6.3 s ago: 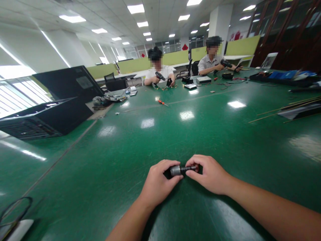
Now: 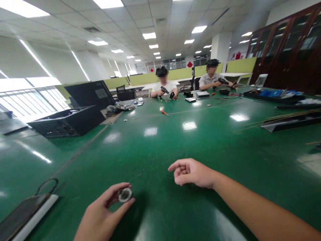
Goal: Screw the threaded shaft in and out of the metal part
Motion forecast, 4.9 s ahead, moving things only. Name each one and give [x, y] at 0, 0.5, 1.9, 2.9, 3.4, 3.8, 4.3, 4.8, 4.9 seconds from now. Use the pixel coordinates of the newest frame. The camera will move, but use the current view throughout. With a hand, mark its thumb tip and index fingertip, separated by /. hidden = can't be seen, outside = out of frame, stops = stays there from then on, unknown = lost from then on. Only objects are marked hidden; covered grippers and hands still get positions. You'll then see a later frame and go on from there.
right hand: [175, 184]/[169, 172] [197, 166]/[187, 149] [189, 167]/[188, 165] stops

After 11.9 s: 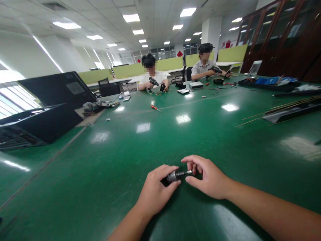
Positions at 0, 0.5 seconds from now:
right hand: [189, 179]/[183, 165] [187, 182]/[182, 176]

